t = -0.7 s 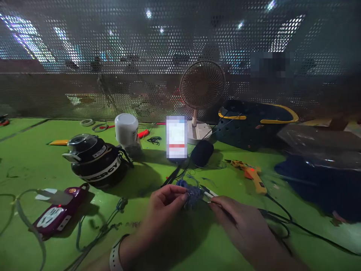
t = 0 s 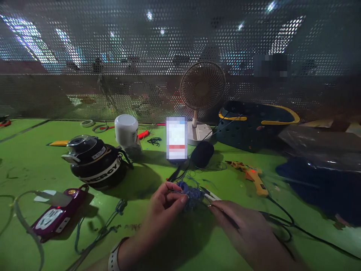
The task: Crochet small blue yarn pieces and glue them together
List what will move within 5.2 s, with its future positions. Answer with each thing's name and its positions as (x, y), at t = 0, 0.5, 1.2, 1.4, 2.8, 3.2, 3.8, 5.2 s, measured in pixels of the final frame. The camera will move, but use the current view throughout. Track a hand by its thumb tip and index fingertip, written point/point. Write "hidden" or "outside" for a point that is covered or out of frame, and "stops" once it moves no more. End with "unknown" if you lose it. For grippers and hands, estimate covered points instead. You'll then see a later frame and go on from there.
small blue crochet piece: (193, 196) (192, 197) (193, 199) (195, 200) (194, 198) (196, 201) (196, 206) (194, 209)
green-handled crochet hook: (223, 214) (223, 213) (221, 215) (221, 215) (224, 213) (227, 220) (222, 212) (215, 217)
left hand: (187, 196)/(179, 192) (187, 195)/(180, 193) (190, 200)/(186, 198) (191, 203)/(190, 197) (189, 200)/(189, 197) (192, 205)/(192, 202) (196, 212)/(194, 196) (200, 216)/(195, 213)
right hand: (214, 207)/(208, 210) (212, 207)/(206, 209) (208, 209)/(204, 210) (206, 210)/(205, 211) (211, 210)/(208, 216) (211, 220)/(215, 233) (209, 208)/(214, 225) (210, 217)/(203, 218)

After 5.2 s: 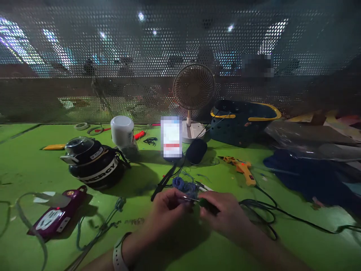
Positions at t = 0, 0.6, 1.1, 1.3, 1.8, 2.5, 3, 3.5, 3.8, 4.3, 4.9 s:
small blue crochet piece: (188, 199) (190, 200) (189, 193) (189, 197) (188, 194) (190, 193) (190, 198) (190, 191) (186, 188) stops
green-handled crochet hook: (207, 205) (206, 209) (214, 200) (209, 204) (212, 198) (210, 197) (210, 202) (210, 192) (218, 196) stops
left hand: (193, 204)/(189, 203) (197, 209)/(190, 205) (191, 203)/(185, 203) (192, 203)/(187, 203) (191, 202)/(186, 202) (191, 201)/(186, 201) (193, 204)/(190, 206) (191, 199)/(189, 196) (184, 193)/(183, 181) (185, 195)/(184, 183) (185, 194)/(184, 184)
right hand: (203, 205)/(197, 207) (200, 209)/(193, 205) (203, 200)/(200, 204) (200, 206)/(198, 204) (205, 203)/(202, 204) (196, 202)/(198, 204) (203, 210)/(207, 214) (209, 191)/(215, 208) (207, 192)/(211, 206) (206, 195)/(212, 210) (205, 194)/(214, 209)

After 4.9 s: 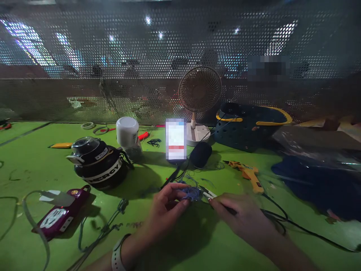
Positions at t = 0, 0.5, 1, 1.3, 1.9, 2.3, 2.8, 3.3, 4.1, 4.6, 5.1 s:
green-handled crochet hook: (223, 206) (223, 208) (218, 213) (217, 206) (220, 204) (223, 205) (215, 208) (217, 207) (219, 207) (218, 205) (224, 205)
left hand: (190, 200)/(188, 189) (192, 203)/(189, 192) (191, 203)/(188, 193) (187, 198)/(184, 188) (186, 196)/(186, 191) (189, 201)/(188, 194) (185, 194)/(184, 191) (186, 195)/(185, 192) (190, 201)/(187, 191) (187, 197)/(185, 190) (189, 199)/(188, 195)
right hand: (211, 201)/(219, 218) (209, 203)/(217, 219) (208, 217)/(206, 214) (212, 208)/(208, 204) (214, 203)/(211, 201) (214, 202)/(209, 198) (207, 206)/(203, 204) (208, 204)/(203, 201) (203, 203)/(205, 213) (204, 200)/(206, 212) (210, 201)/(207, 202)

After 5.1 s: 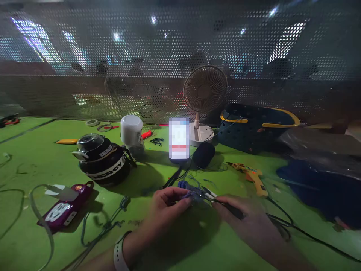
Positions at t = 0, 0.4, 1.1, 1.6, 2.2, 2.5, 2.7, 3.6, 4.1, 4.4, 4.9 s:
small blue crochet piece: (195, 196) (196, 195) (197, 203) (196, 200) (195, 201) (197, 201) (198, 201) (198, 201) (197, 205) (197, 205) (196, 199)
green-handled crochet hook: (228, 207) (227, 205) (214, 201) (217, 201) (218, 195) (216, 198) (216, 197) (225, 226) (222, 240) (222, 243) (237, 217)
left hand: (191, 199)/(191, 195) (192, 199)/(191, 195) (203, 216)/(193, 202) (196, 209)/(191, 202) (195, 211)/(191, 204) (196, 211)/(192, 206) (195, 212)/(192, 206) (200, 209)/(193, 204) (201, 211)/(193, 204) (202, 210)/(193, 205) (197, 211)/(192, 209)
right hand: (213, 202)/(209, 203) (213, 205)/(211, 204) (201, 202)/(205, 211) (199, 210)/(204, 211) (213, 209)/(212, 215) (203, 210)/(206, 211) (206, 212)/(208, 211) (212, 219)/(206, 206) (211, 219)/(203, 216) (211, 220)/(204, 219) (222, 212)/(213, 204)

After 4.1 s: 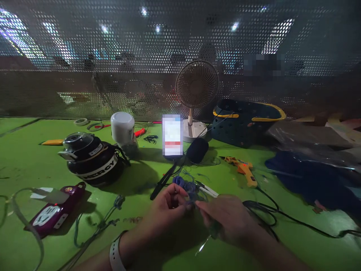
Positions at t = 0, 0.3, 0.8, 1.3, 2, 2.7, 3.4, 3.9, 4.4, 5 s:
small blue crochet piece: (191, 199) (190, 199) (190, 193) (193, 197) (191, 194) (194, 197) (192, 209) (194, 211) (197, 215) (198, 219)
green-handled crochet hook: (214, 230) (215, 232) (229, 207) (239, 182) (236, 195) (239, 203) (232, 242) (232, 262) (230, 256) (228, 247)
left hand: (194, 203)/(187, 198) (195, 203)/(187, 198) (190, 204)/(186, 202) (191, 209)/(192, 209) (191, 203)/(190, 198) (192, 206)/(189, 191) (199, 216)/(196, 200) (202, 222)/(196, 206) (200, 220)/(198, 209) (204, 234)/(203, 220)
right hand: (204, 211)/(197, 209) (204, 212)/(197, 211) (214, 203)/(206, 197) (216, 179)/(220, 185) (208, 193)/(211, 202) (207, 185)/(210, 192) (195, 209)/(204, 211) (195, 210)/(202, 217) (196, 214)/(205, 215) (194, 214)/(206, 214)

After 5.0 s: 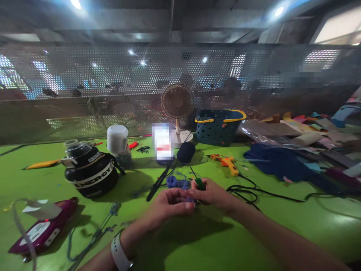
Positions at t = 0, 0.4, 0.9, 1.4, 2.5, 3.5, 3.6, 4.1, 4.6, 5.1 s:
small blue crochet piece: (189, 199) (185, 189) (183, 187) (183, 184) (181, 184) (182, 187) (182, 185) (189, 185) stops
green-handled crochet hook: (199, 182) (204, 173) (198, 172) stops
white thread snips: (198, 183) (198, 183) (203, 185) (205, 170) (195, 187) (193, 188) (200, 180) (207, 180) (215, 179) (215, 179)
left hand: (195, 208)/(194, 201) (187, 190)/(188, 195) (182, 186)/(181, 178) (184, 189)/(181, 180) (185, 189)/(181, 175) (188, 195)/(184, 178) (186, 191)/(183, 178) (186, 198)/(184, 173) (187, 189)/(184, 193) (187, 189)/(184, 193)
right hand: (184, 192)/(196, 196) (197, 173)/(202, 176) (206, 189)/(203, 184) (206, 178)/(207, 181) (192, 181)/(203, 195) (192, 185)/(202, 195) (197, 176)/(203, 188) (195, 176)/(194, 189) (190, 183)/(192, 194) (190, 183)/(196, 196)

